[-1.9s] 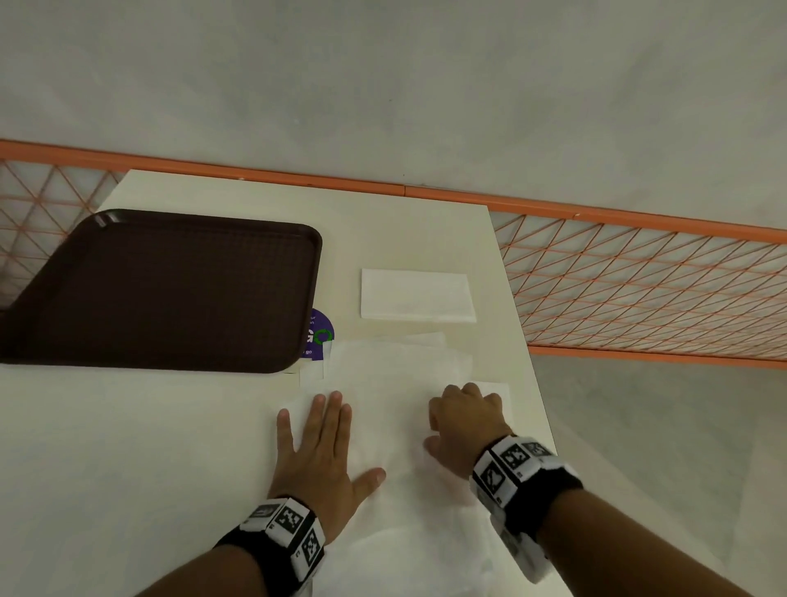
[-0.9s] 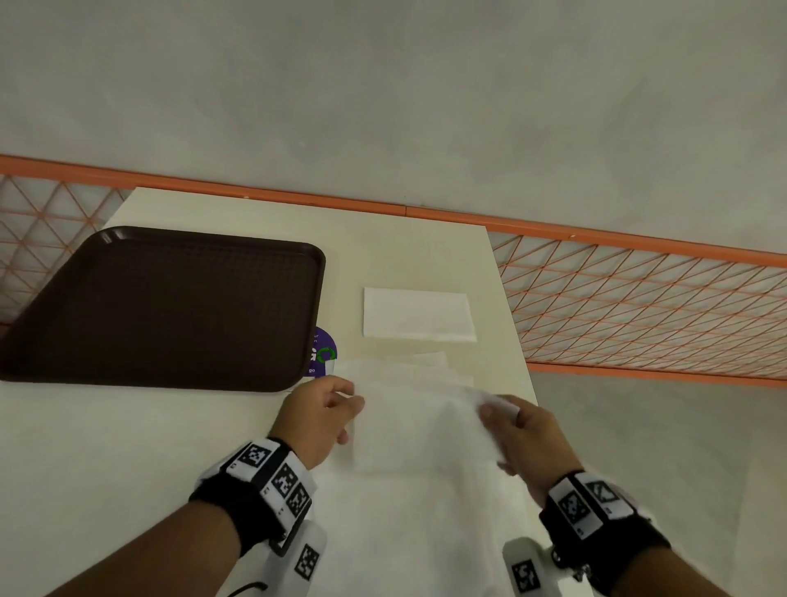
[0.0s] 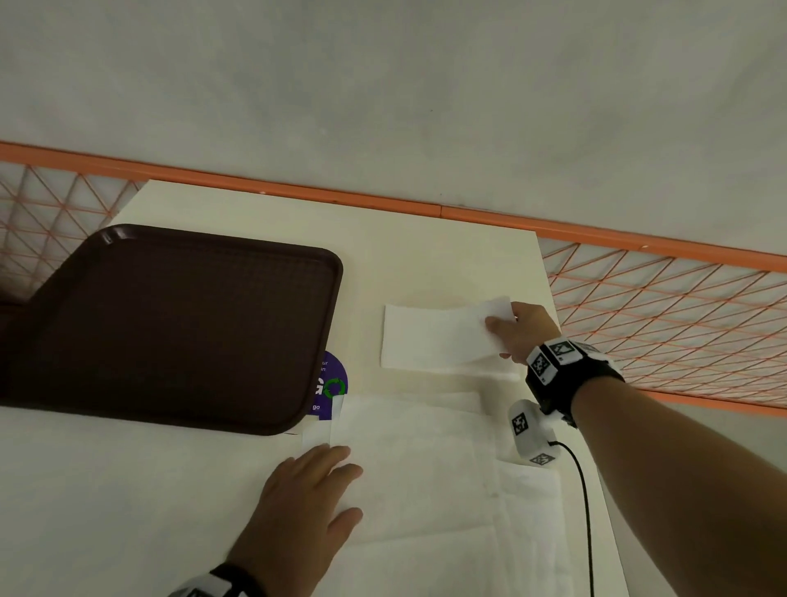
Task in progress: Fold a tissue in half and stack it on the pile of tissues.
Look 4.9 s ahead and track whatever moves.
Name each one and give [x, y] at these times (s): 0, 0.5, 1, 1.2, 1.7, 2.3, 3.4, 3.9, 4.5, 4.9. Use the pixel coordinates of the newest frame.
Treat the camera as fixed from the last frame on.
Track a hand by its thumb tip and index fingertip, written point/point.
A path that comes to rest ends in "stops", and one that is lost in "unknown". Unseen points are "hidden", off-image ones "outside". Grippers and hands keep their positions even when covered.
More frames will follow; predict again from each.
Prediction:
white paper tissue: [416, 468] [416, 468] [416, 468] [399, 476] [403, 556] [412, 547] [413, 550] [419, 563] [414, 564] [437, 572]
left hand: [375, 502]/[382, 450] [372, 482]/[367, 437] [372, 497]/[364, 437] [374, 500]/[360, 422] [354, 470]/[360, 462] [342, 469]/[330, 415] [360, 497]/[346, 441] [375, 570]/[340, 534] [397, 558]/[365, 472] [385, 559]/[383, 549]
right hand: [489, 318]/[494, 321] [474, 339]/[499, 332] [409, 482]/[415, 435] [406, 483]/[405, 466] [463, 536]/[455, 513] [477, 537]/[498, 475] [477, 529]/[501, 486] [464, 578]/[500, 508] [442, 567]/[427, 552] outside/[494, 562]

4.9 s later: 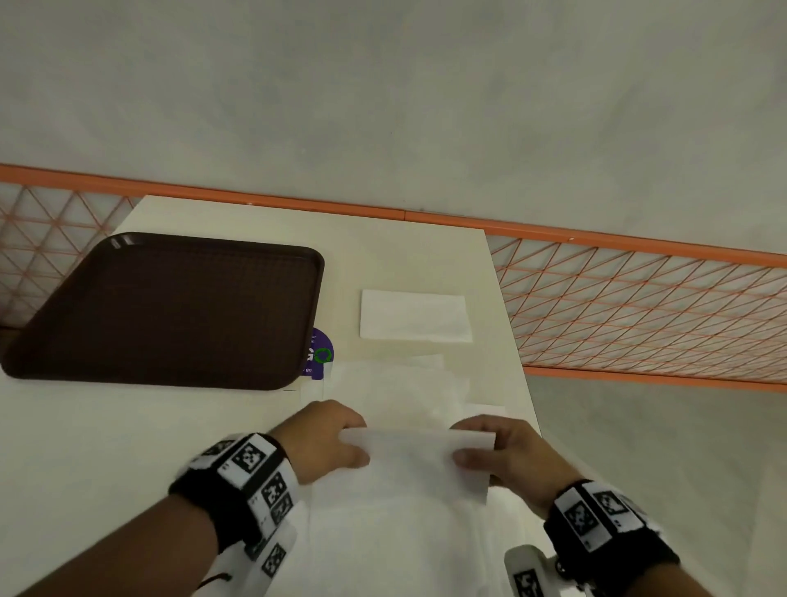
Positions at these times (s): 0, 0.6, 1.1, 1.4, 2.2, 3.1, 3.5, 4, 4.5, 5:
white paper tissue: [408, 463] [452, 334] [418, 310] [415, 309] stops
left hand: [370, 455]/[368, 451] [365, 432]/[358, 414] [363, 518]/[353, 471] [367, 511]/[354, 479] [363, 517]/[351, 473] [369, 424]/[372, 406] [370, 434]/[372, 400] [346, 399]/[353, 402] [328, 394]/[336, 395] [305, 392]/[302, 373]
right hand: [449, 465]/[448, 446] [491, 345]/[490, 349] [453, 306]/[453, 311] [450, 306]/[450, 311] [449, 310]/[479, 303] [408, 423]/[395, 415] [406, 442]/[405, 444] [442, 442]/[435, 436] [440, 447]/[429, 443] [449, 424]/[456, 395]

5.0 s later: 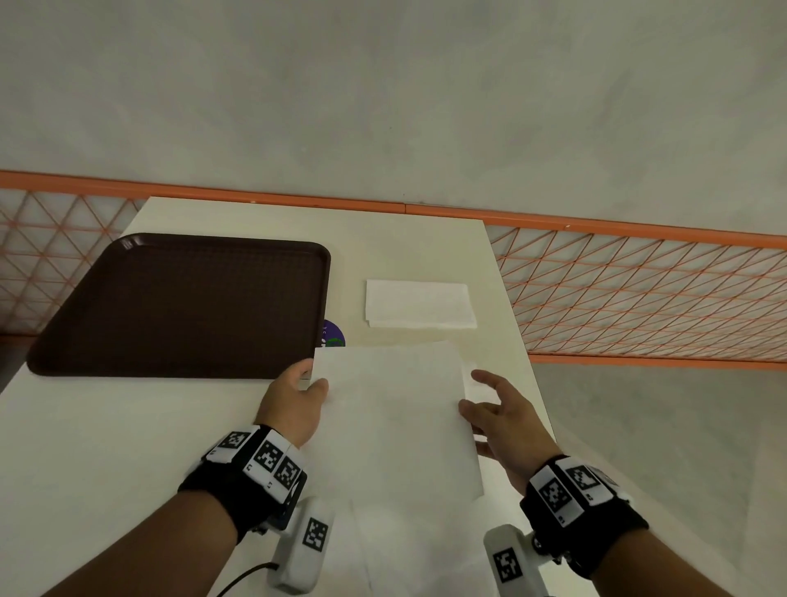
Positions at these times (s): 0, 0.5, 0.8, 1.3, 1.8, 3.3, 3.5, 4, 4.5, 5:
white paper tissue: [393, 425] [396, 413] [400, 401] [413, 374] [419, 426] [400, 452] [421, 425] [426, 392] [437, 287] [420, 299]
left hand: [323, 377]/[318, 360] [345, 361]/[342, 350] [350, 381]/[345, 355] [352, 369]/[349, 363] [363, 374]/[361, 373] [387, 441]/[383, 397] [370, 423]/[366, 417] [378, 380]/[381, 376] [373, 398]/[368, 382] [368, 410]/[362, 387]
right hand: [462, 401]/[466, 375] [453, 397]/[450, 372] [457, 400]/[455, 378] [464, 385]/[465, 380] [478, 385]/[478, 384] [402, 434]/[398, 431] [443, 395]/[443, 387] [466, 374]/[462, 375] [472, 282]/[473, 290] [452, 286]/[455, 293]

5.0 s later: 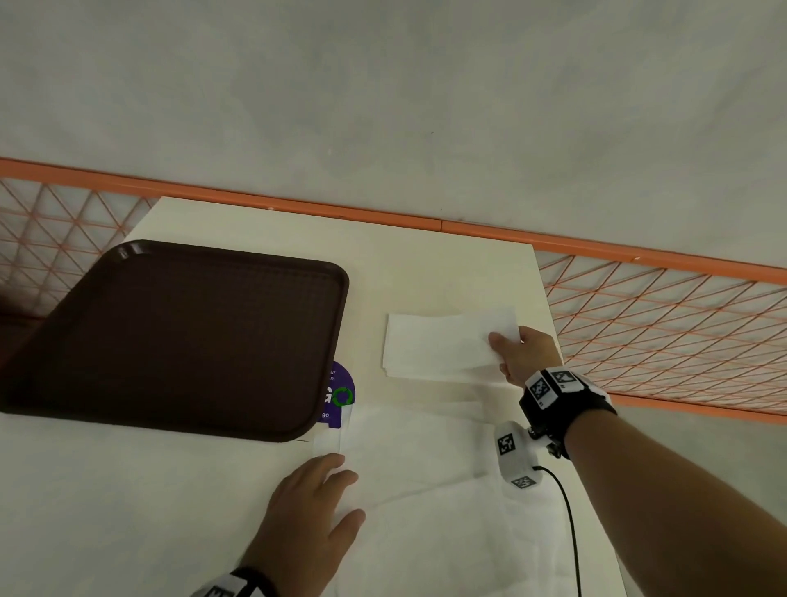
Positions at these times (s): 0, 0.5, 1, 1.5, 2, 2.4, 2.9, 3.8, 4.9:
white paper tissue: [421, 474] [421, 474] [421, 474] [421, 529] [401, 557] [414, 562] [430, 504] [414, 566] [452, 556]
left hand: [373, 502]/[369, 464] [378, 505]/[367, 454] [390, 555]/[375, 509] [373, 489]/[347, 505] [325, 454]/[327, 474] [368, 519]/[363, 450] [367, 482]/[375, 471] [405, 556]/[398, 507] [408, 551]/[401, 512]
right hand: [492, 333]/[495, 343] [492, 337]/[526, 331] [431, 518]/[435, 488] [484, 498]/[488, 479] [473, 541]/[474, 513] [480, 541]/[482, 493] [499, 526]/[501, 530] [429, 577]/[430, 505] [494, 546]/[493, 532]

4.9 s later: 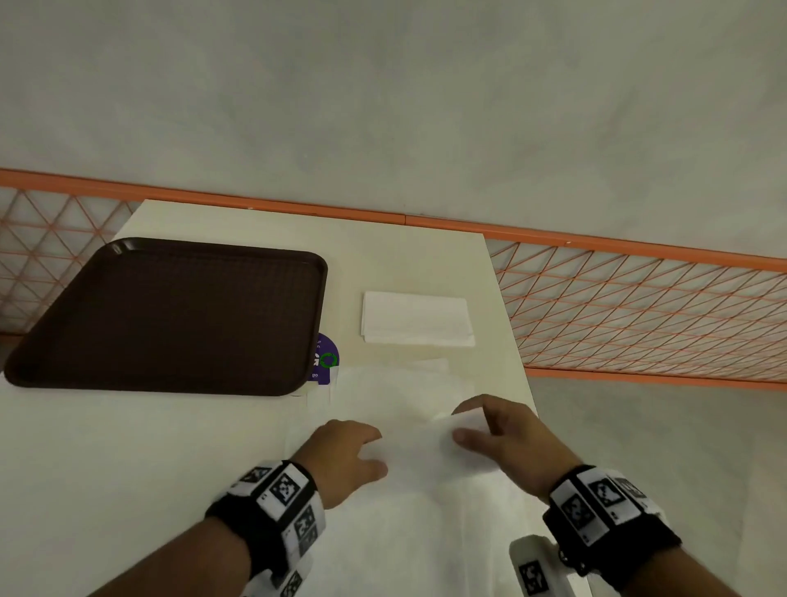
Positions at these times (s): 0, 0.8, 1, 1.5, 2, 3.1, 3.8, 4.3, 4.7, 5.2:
white paper tissue: [424, 455] [447, 305] [429, 301] [417, 317] stops
white paper tissue: hidden [397, 426] [397, 426] [397, 426] [397, 426] [412, 440] [402, 431] [408, 419] [392, 473] [396, 472]
left hand: [391, 459]/[384, 436] [381, 478]/[375, 419] [379, 482]/[377, 422] [379, 442]/[356, 460] [380, 478]/[377, 421] [355, 403]/[356, 424] [358, 412]/[356, 384] [354, 375]/[356, 374] [343, 433]/[329, 415] [369, 489]/[347, 463]
right hand: [454, 436]/[453, 427] [482, 311]/[482, 314] [462, 305]/[463, 308] [448, 310]/[457, 321] [400, 417]/[404, 403] [457, 429]/[449, 433] [452, 422]/[450, 402] [466, 402]/[465, 403] [438, 447]/[451, 442] [414, 492]/[433, 451]

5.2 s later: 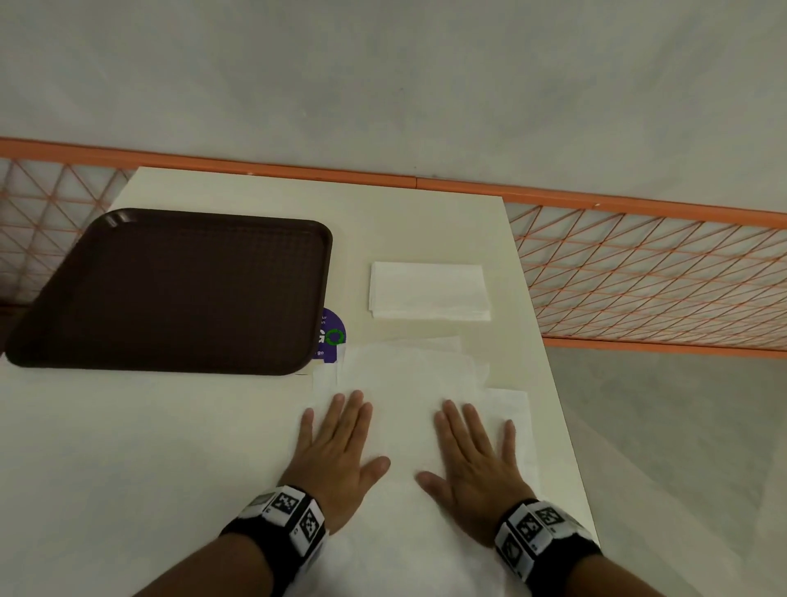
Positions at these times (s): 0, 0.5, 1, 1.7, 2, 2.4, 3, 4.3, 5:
white paper tissue: [403, 455] [403, 455] [424, 405] [442, 277] [433, 286] stops
white paper tissue: hidden hidden hidden [406, 395] [406, 395] [406, 395] [406, 395] [407, 416] [410, 392]
left hand: [378, 471]/[356, 442] [385, 438]/[372, 394] [397, 400]/[395, 391] [387, 379]/[384, 367] [391, 383]/[385, 363] [393, 385]/[386, 364] [381, 386]/[375, 363] [337, 364]/[329, 344] [352, 369]/[353, 361]
right hand: [424, 474]/[445, 431] [435, 435]/[434, 418] [465, 390]/[462, 388] [479, 283]/[482, 283] [464, 280]/[468, 282] [459, 281]/[479, 287] [420, 392]/[440, 364] [466, 397]/[485, 361] [478, 387]/[475, 369]

